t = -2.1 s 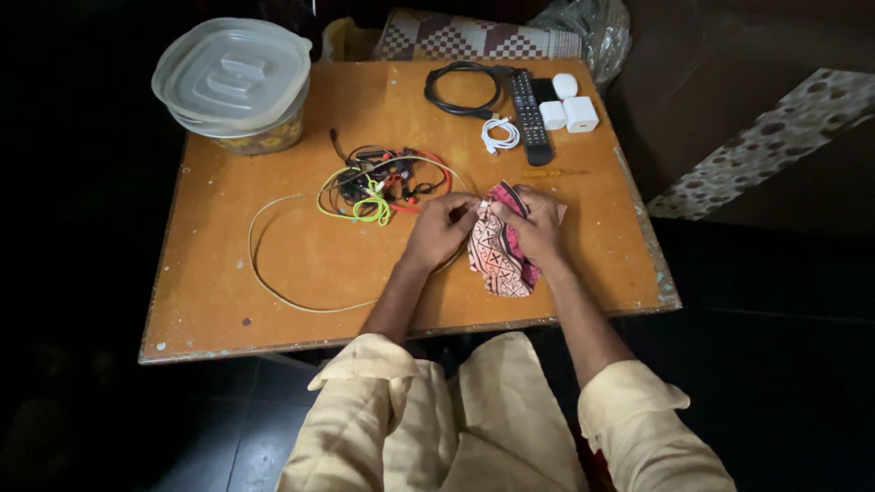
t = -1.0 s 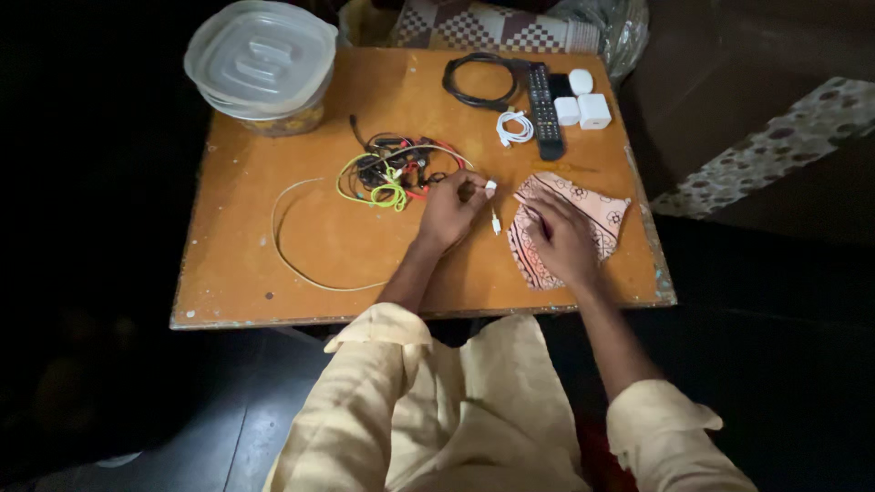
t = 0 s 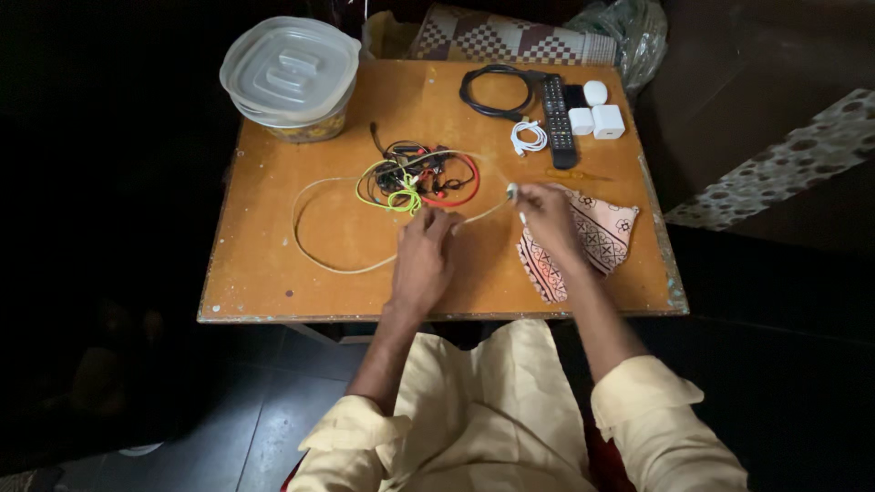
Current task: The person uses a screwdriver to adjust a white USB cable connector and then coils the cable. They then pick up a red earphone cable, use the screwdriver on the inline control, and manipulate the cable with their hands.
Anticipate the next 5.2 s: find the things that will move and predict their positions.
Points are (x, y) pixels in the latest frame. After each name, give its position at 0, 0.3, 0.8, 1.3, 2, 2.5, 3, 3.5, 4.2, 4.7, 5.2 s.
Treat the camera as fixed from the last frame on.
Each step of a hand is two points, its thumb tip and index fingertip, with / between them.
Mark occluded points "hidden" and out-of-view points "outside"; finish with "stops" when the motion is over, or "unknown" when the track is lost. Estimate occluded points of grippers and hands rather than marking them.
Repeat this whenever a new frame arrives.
beige USB cable with white plugs: (403, 219) (440, 198) (445, 198) (460, 203) (473, 192) (488, 180) (495, 182) (484, 194) (511, 172) (480, 156) (511, 152)
left hand: (448, 236)/(460, 219) (456, 212)/(468, 198) (480, 220)/(486, 207) (511, 190)/(525, 131) (496, 172)/(513, 180) (495, 120)/(525, 103) (484, 113)/(519, 116) (489, 131)/(492, 137) (489, 92)/(498, 117) (451, 59)/(475, 47) (514, 133)/(527, 148)
right hand: (517, 200)/(513, 193) (542, 191)/(541, 178) (510, 193)/(505, 180) (524, 180)/(511, 172) (521, 161)/(516, 155) (502, 183)/(496, 189) (506, 190)/(496, 181) (492, 214)/(483, 217) (535, 156)/(525, 170) (512, 208)/(490, 220) (546, 129)/(539, 137)

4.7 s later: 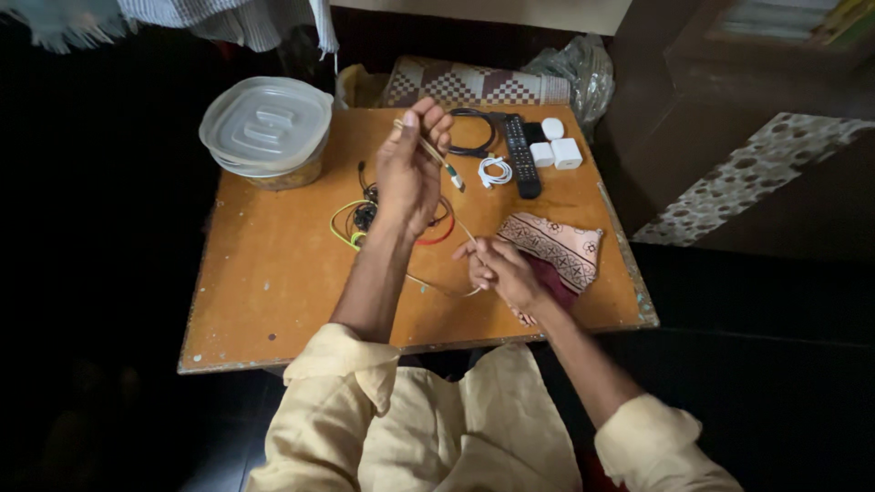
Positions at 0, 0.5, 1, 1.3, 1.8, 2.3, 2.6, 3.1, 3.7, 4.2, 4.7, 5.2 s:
beige USB cable with white plugs: (444, 198) (472, 192) (453, 190) (483, 190) (476, 201) (429, 168) (448, 188) (473, 224) (457, 185) (449, 192) (469, 228) (469, 217)
left hand: (407, 115)/(429, 102) (474, 174)/(488, 187) (417, 139)/(436, 131) (481, 177)/(506, 195) (465, 158)/(489, 162) (431, 140)/(441, 127) (464, 183)/(464, 179) (480, 193)/(496, 230) (440, 150)/(464, 145) (464, 191)/(469, 197) (479, 197)/(470, 241) (468, 174)/(452, 210)
right hand: (480, 243)/(462, 256) (499, 170)/(496, 177) (510, 179)/(507, 183) (509, 125)/(515, 135) (489, 187)/(487, 202) (468, 215)/(473, 233) (467, 214)/(470, 225) (484, 194)/(484, 193) (481, 227)/(475, 226) (475, 235)/(470, 231) (497, 221)/(492, 215) (480, 209)/(466, 207)

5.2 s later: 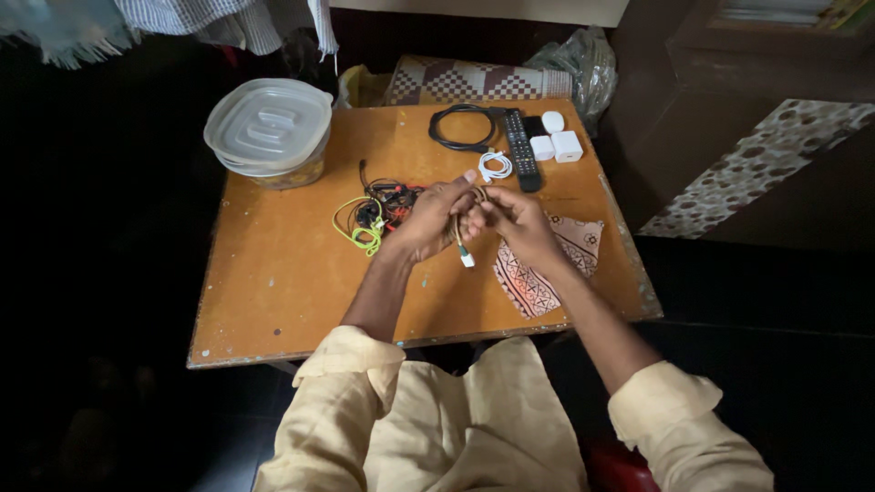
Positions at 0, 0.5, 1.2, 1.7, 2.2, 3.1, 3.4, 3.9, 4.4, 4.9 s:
beige USB cable with white plugs: (469, 213) (472, 213) (475, 212) (476, 211) (470, 211) (467, 205) (464, 193) (476, 187) (490, 188) (498, 199)
left hand: (467, 170)/(452, 207) (466, 179)/(463, 205) (464, 175)/(470, 209) (465, 178)/(480, 195) (455, 179)/(467, 204) (452, 176)/(464, 197) (441, 166)/(454, 197) (460, 168)/(475, 190) (482, 180)/(493, 184) (491, 194)/(491, 203)
right hand: (480, 205)/(466, 203) (486, 203)/(477, 193) (490, 218)/(482, 198) (495, 206)/(486, 196) (491, 209)/(486, 204) (494, 210)/(481, 201) (476, 252)/(491, 215) (507, 221)/(506, 213) (528, 210)/(522, 207) (539, 192)/(528, 189)

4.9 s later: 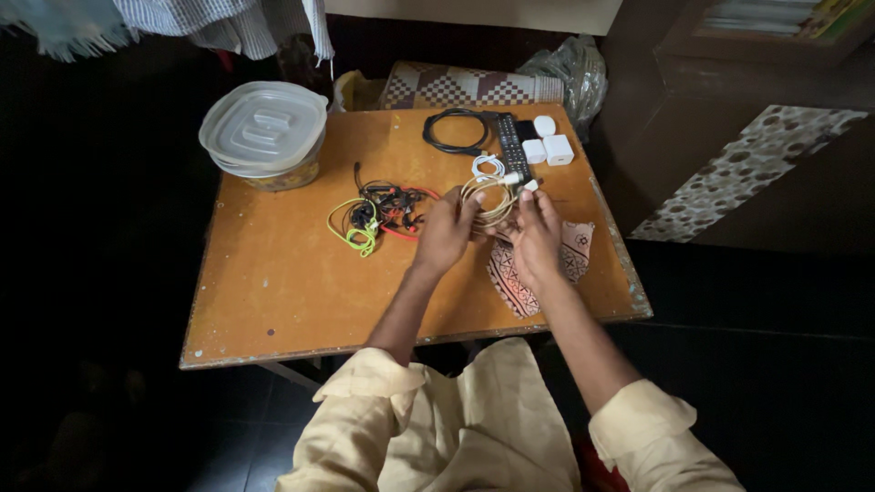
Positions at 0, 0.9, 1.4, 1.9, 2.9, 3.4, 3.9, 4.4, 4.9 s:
beige USB cable with white plugs: (488, 200) (489, 205) (495, 206) (487, 197) (490, 198) (493, 204) (493, 207) (505, 218) (537, 183)
left hand: (481, 195)/(482, 204) (485, 207)/(482, 213) (482, 213)/(477, 180) (474, 186)/(477, 191) (476, 191)/(483, 190) (480, 187)/(481, 186) (483, 191)/(482, 192) (493, 206)/(496, 208) (517, 176)/(518, 176)
right hand: (529, 193)/(518, 190) (506, 198)/(492, 202) (510, 195)/(495, 185) (503, 206)/(502, 186) (520, 190)/(523, 175) (515, 203)/(497, 197) (515, 205)/(498, 206) (520, 217)/(517, 203) (553, 176)/(556, 166)

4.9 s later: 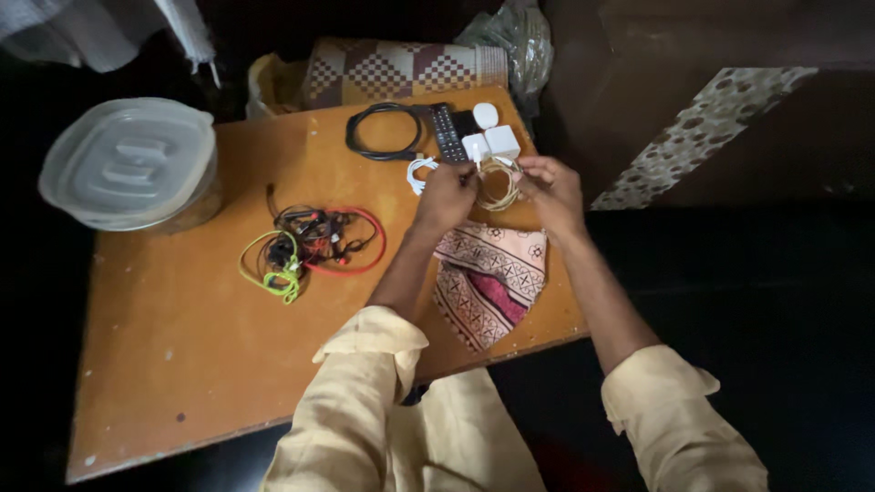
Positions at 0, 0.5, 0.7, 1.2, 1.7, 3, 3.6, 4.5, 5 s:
beige USB cable with white plugs: (498, 183) (419, 160) (398, 164) (389, 160) (391, 180) stops
red neckband earphones: (349, 239) (349, 239) (349, 239) (349, 239) (349, 239) (380, 256) (389, 242) (391, 231) (393, 231)
tangle of black and neon green cables: (286, 253) (286, 253) (286, 253) (286, 253) (301, 237) (322, 257) (325, 255) (327, 257) (312, 261)
left hand: (474, 178)/(476, 177) (392, 152)/(392, 144) (369, 151)/(371, 148) (363, 148)/(361, 145) (358, 205)/(343, 201) (320, 275)/(304, 249) (343, 284)/(335, 258) (328, 277)/(317, 257) (359, 235)/(356, 228)
right hand: (515, 175)/(518, 162) (438, 156)/(438, 146) (422, 160)/(417, 149) (436, 161)/(423, 146) (437, 253)/(436, 229) (407, 254)/(415, 242) (417, 219)/(417, 218) (388, 222)/(387, 207) (404, 217)/(402, 204)

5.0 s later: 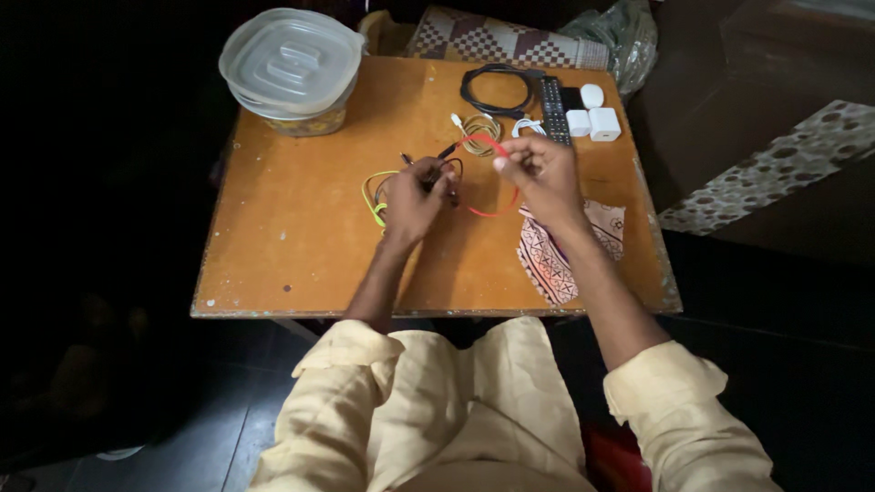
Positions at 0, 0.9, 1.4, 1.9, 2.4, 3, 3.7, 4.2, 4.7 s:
red neckband earphones: (489, 175) (527, 154) (519, 153) (522, 156) (520, 177) (495, 207) (487, 204) stops
tangle of black and neon green cables: (406, 191) (411, 188) (412, 188) (412, 188) (409, 172) stops
left hand: (453, 175)/(448, 171) (434, 188)/(444, 161) (429, 184)/(431, 149) (443, 189)/(431, 146) (435, 200)/(442, 168) (450, 177)/(450, 164) (473, 207)/(472, 207) (463, 209)/(466, 182) (478, 220)/(480, 206)
right hand: (500, 166)/(500, 153) (558, 138)/(559, 128) (558, 138)/(557, 128) (567, 144)/(563, 134) (557, 173)/(552, 165) (513, 171)/(509, 163) (525, 231)/(527, 213) (526, 233)/(526, 212) (503, 224)/(503, 219)

